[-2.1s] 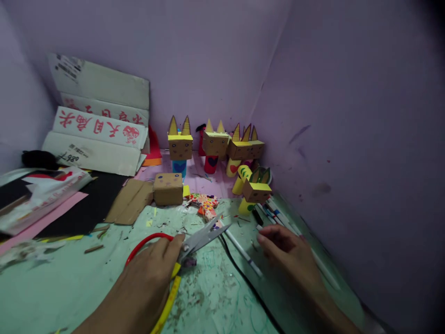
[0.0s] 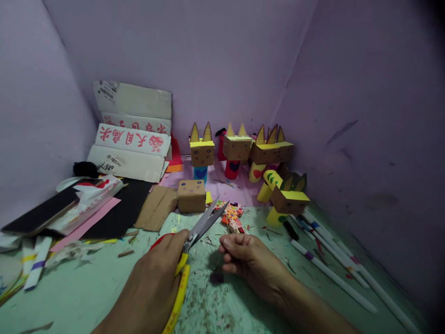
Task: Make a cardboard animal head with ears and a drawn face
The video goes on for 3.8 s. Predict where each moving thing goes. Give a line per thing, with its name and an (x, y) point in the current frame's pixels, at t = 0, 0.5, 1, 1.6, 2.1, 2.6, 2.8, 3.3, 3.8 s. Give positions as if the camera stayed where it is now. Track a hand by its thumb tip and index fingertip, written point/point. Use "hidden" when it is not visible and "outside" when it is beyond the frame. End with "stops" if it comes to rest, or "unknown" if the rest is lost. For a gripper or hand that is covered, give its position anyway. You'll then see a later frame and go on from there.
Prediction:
scissors with red and yellow handles: hidden (202, 252) (193, 250) (199, 250) (185, 242) (190, 244) (192, 245) (190, 245) (209, 257)
tiny cardboard piece: (222, 238) (215, 249) (208, 260) (206, 261) (206, 264) (206, 268) (206, 269) hidden hidden
right hand: (220, 240)/(222, 246) (226, 237)/(228, 242) (207, 256)/(210, 269) (204, 257)/(206, 270) (203, 261)/(206, 259) (206, 268)/(208, 274) (206, 269)/(209, 274) (215, 251)/(219, 258) (230, 238)/(231, 246)

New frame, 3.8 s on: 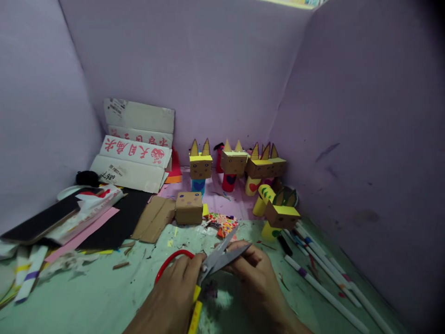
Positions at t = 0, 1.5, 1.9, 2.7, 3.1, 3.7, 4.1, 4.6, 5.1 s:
scissors with red and yellow handles: (204, 271) (200, 269) (180, 253) (188, 257) (185, 255) (193, 270) (198, 270) (185, 261) (181, 252)
tiny cardboard piece: hidden hidden (198, 288) (203, 285) (200, 278) stops
left hand: (192, 297)/(207, 257) (195, 285)/(209, 268) (199, 275)/(194, 259) (207, 289)/(201, 263) (202, 279)/(196, 256) (198, 277)/(198, 260) (195, 277)/(205, 262) (198, 267)/(195, 255) (203, 268)/(193, 254)
right hand: (224, 251)/(225, 259) (216, 258)/(217, 265) (199, 286)/(202, 296) (202, 280)/(204, 293) (202, 268)/(195, 278) (200, 263)/(199, 282) (198, 268)/(204, 295) (201, 270)/(199, 288) (200, 277)/(195, 278)

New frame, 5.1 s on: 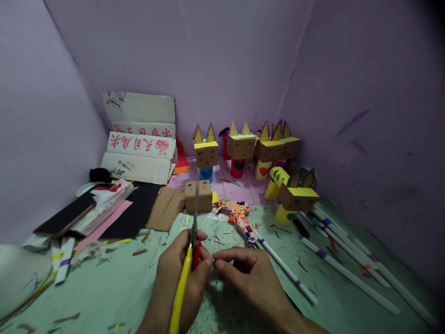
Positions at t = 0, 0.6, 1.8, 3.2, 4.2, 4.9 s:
scissors with red and yellow handles: (193, 239) (198, 244) (202, 249) (195, 244) (210, 252) (200, 246)
left hand: (216, 253)/(205, 240) (212, 255)/(208, 243) (210, 257)/(212, 245) (212, 253)/(207, 240) (210, 264)/(219, 253) (208, 254)/(211, 243)
right hand: (214, 261)/(209, 262) (215, 263)/(212, 268) (211, 264)/(212, 268) (216, 250)/(224, 260) (217, 269)/(218, 278) (224, 247)/(225, 256)

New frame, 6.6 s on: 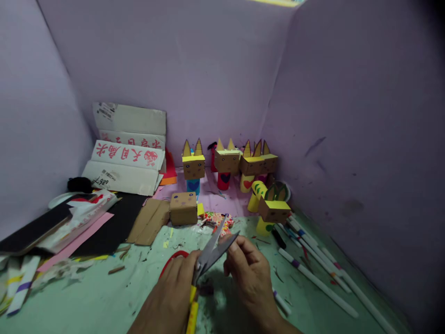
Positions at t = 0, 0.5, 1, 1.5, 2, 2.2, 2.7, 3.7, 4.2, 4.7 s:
scissors with red and yellow handles: (198, 267) (191, 266) (184, 264) (172, 247) (180, 256) (186, 260) (170, 254) (169, 261) stops
tiny cardboard piece: hidden hidden (207, 259) (197, 270) (194, 280) (194, 280) (205, 263) (193, 267) (188, 269) (187, 271)
right hand: (226, 238)/(222, 253) (220, 247)/(223, 260) (212, 251)/(208, 267) (199, 262)/(198, 280) (193, 273)/(198, 288) (193, 273)/(197, 288) (204, 257)/(206, 270) (197, 269)/(190, 271) (197, 278)/(183, 273) (198, 286)/(180, 277)

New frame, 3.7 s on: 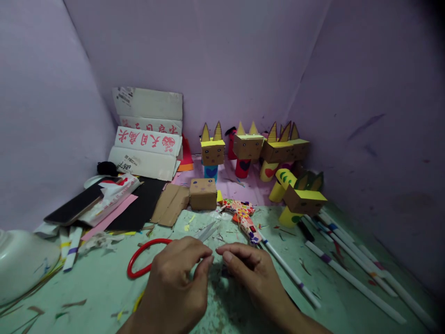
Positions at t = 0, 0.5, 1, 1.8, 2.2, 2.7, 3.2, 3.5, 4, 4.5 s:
tiny cardboard piece: (216, 250) (212, 252) (211, 254) (212, 252) (214, 257) (217, 264) (220, 271) (219, 276) (218, 283) (219, 283)
left hand: (207, 252)/(215, 260) (204, 251)/(214, 258) (203, 257)/(213, 265) (210, 254)/(212, 268) (219, 254)/(216, 270) (217, 268)/(217, 275) (217, 279)/(220, 283) (213, 281)/(217, 287) (211, 288)/(215, 294) (211, 289)/(218, 293)
right hand: (221, 253)/(213, 254) (220, 261)/(207, 255) (222, 268)/(203, 258) (221, 257)/(208, 255) (222, 251)/(213, 251) (238, 237)/(226, 233) (222, 267)/(216, 272) (224, 276)/(214, 281) (224, 287)/(218, 297) (216, 289)/(222, 291)

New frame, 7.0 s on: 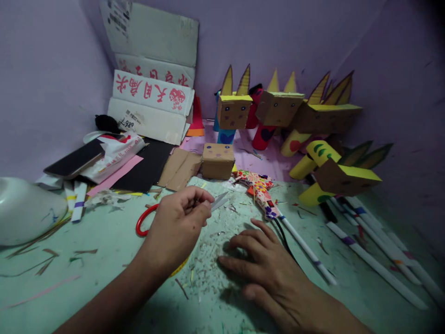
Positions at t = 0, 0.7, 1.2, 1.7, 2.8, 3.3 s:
left hand: (212, 203)/(215, 206) (212, 259)/(216, 275) (217, 273)/(226, 278) (218, 235)/(214, 246) (243, 225)/(230, 237) (245, 226)/(229, 239)
right hand: (244, 295)/(218, 264) (264, 223)/(249, 227) (259, 225)/(248, 228) (257, 227)/(246, 230) (238, 228)/(230, 228) (235, 230)/(231, 232)

